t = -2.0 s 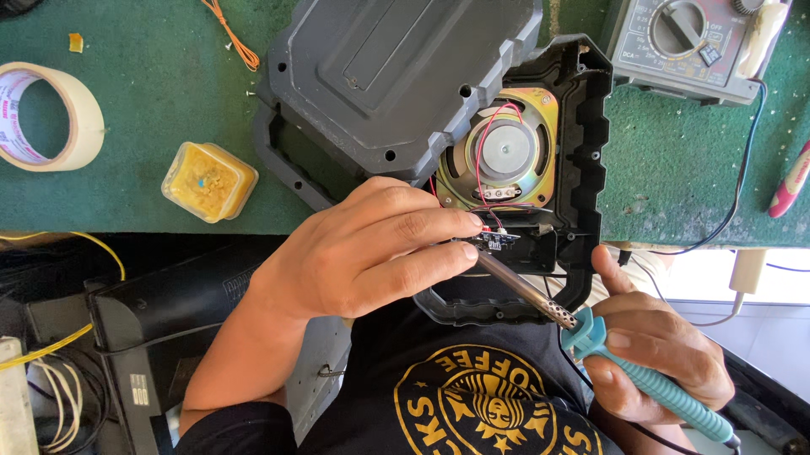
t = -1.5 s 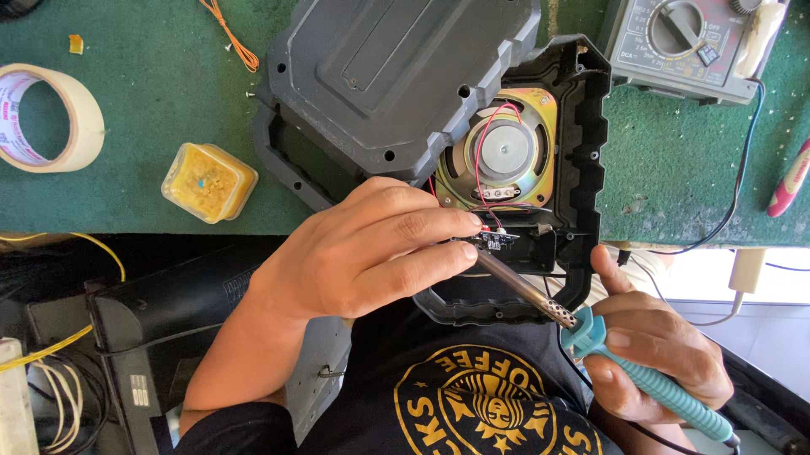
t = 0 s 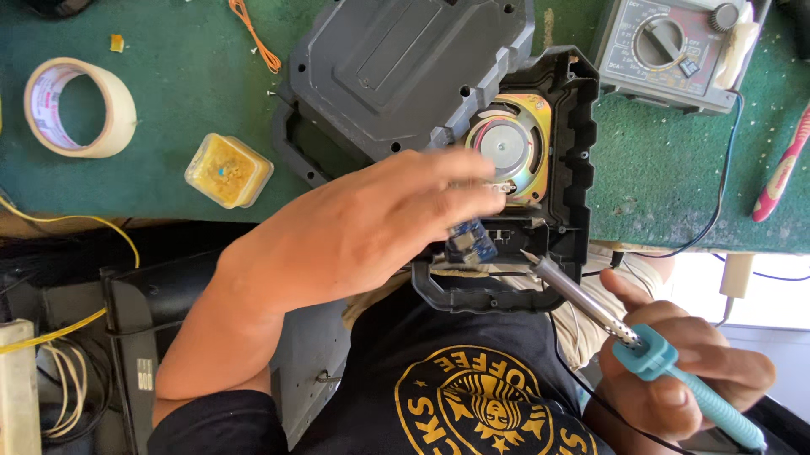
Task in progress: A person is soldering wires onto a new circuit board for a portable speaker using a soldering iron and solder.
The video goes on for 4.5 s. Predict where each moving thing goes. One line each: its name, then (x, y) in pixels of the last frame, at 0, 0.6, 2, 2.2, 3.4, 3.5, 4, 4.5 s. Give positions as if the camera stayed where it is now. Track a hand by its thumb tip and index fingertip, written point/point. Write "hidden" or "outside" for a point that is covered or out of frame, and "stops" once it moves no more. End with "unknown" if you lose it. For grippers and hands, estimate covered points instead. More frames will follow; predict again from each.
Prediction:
soldering iron with light blue handle: (648, 354) (709, 331) (651, 329) (650, 328) (629, 330) (629, 330) (619, 323) (617, 322)
small blue circuit board: (471, 238) (513, 225) (490, 217) (488, 220) (506, 232) stops
left hand: (444, 220)/(491, 200) (520, 274)/(537, 178) (463, 242)/(464, 200) (476, 262)/(467, 189) (480, 252)/(478, 208) stops
right hand: (675, 381)/(697, 361) (753, 382)/(750, 349) (678, 352)/(697, 337) (677, 354)/(694, 336) (662, 355)/(673, 340) (660, 357)/(671, 341) (645, 349)/(653, 331) (639, 351)/(650, 328)

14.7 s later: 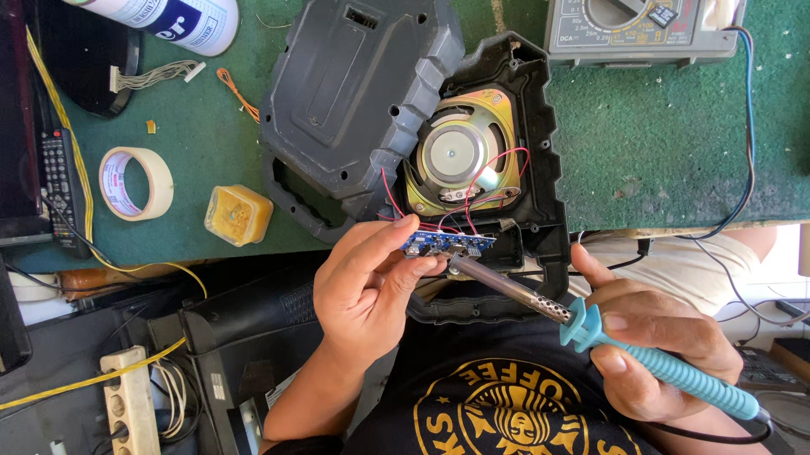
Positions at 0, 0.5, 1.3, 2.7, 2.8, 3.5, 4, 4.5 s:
soldering iron with light blue handle: (583, 326) (583, 325) (583, 326) (583, 327) (585, 327) (597, 328) (588, 327) outside
right hand: (613, 353)/(623, 332) (614, 353)/(623, 333) (612, 354)/(620, 332) (613, 353)/(623, 335) (615, 353)/(623, 334) (628, 353)/(634, 334) (617, 353)/(625, 331) outside

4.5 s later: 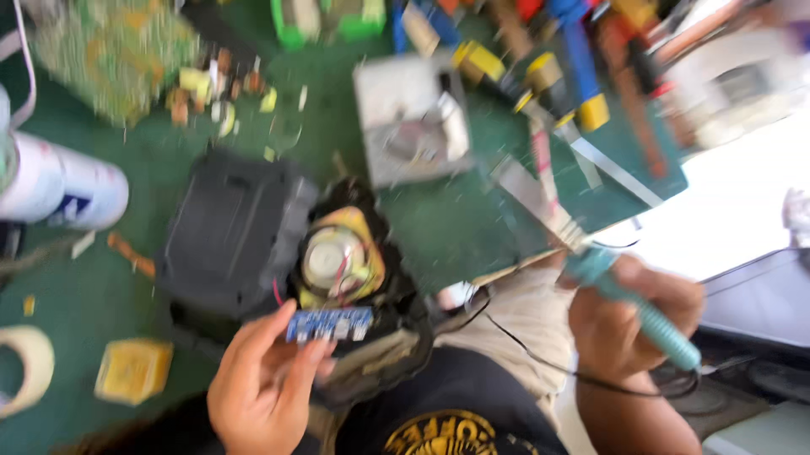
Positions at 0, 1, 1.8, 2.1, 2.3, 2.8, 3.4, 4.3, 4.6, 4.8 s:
soldering iron with light blue handle: (591, 269) outside outside outside hidden hidden hidden hidden hidden hidden
pink and white toothbrush: (542, 154) (542, 154) (542, 154) (541, 184) (570, 159) (574, 122) (464, 298) (432, 290) (437, 280) (462, 268)
left hand: (317, 342)/(293, 309) (332, 340)/(303, 306) (310, 353)/(285, 318) (314, 357)/(289, 323) (309, 359)/(291, 319) (304, 359)/(283, 322) (314, 355)/(288, 328) (314, 359)/(298, 328) (312, 357)/(294, 325) (314, 353)/(297, 318)
right hand: (617, 311)/(630, 278) outside (549, 58)/(560, 68) (533, 201)/(539, 168) (575, 166)/(558, 142) (584, 123)/(556, 121) (477, 291)/(457, 256) (447, 266)/(440, 272) (426, 293)/(420, 253) (444, 268)/(429, 230)

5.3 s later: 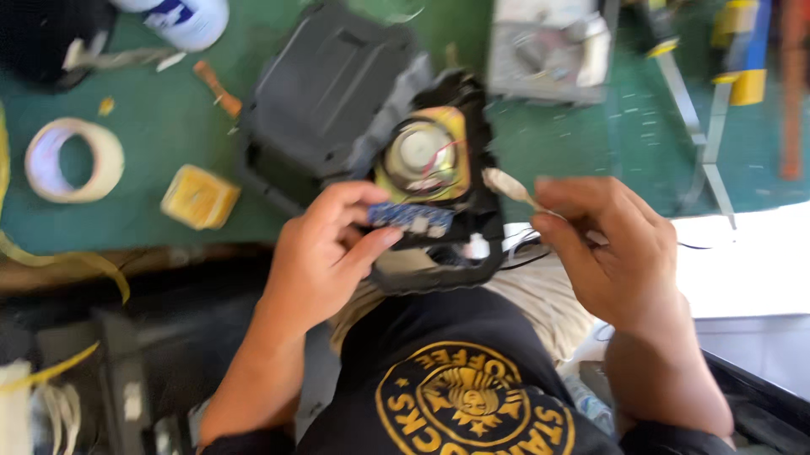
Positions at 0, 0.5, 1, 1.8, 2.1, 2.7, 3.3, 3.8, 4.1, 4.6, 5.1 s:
small blue circuit board: (410, 219) (408, 213) (408, 212) (413, 218) (413, 216) (414, 219) (430, 229) (435, 230) (436, 232) (416, 218) (410, 213)
pink and white toothbrush: (551, 214) (453, 229) (444, 223) (449, 227) (453, 224) (451, 220) (611, 163) (615, 171) (612, 168) (609, 129) (605, 158)
left hand: (393, 235)/(381, 202) (391, 228)/(380, 196) (394, 226)/(374, 196) (396, 228)/(376, 199) (397, 229)/(376, 199) (395, 227)/(374, 199) (394, 228)/(379, 210) (386, 221)/(382, 207) (394, 226)/(381, 207) (395, 239)/(375, 201) (165, 15)/outside
right hand: (537, 215)/(543, 188) (468, 243)/(450, 227) (455, 241)/(446, 223) (455, 241)/(455, 232) (457, 237)/(462, 235) (465, 230)/(460, 224) (635, 136)/(623, 141) (634, 149)/(624, 143) (630, 142)/(619, 140) (619, 117)/(622, 122) (607, 135)/(625, 129)

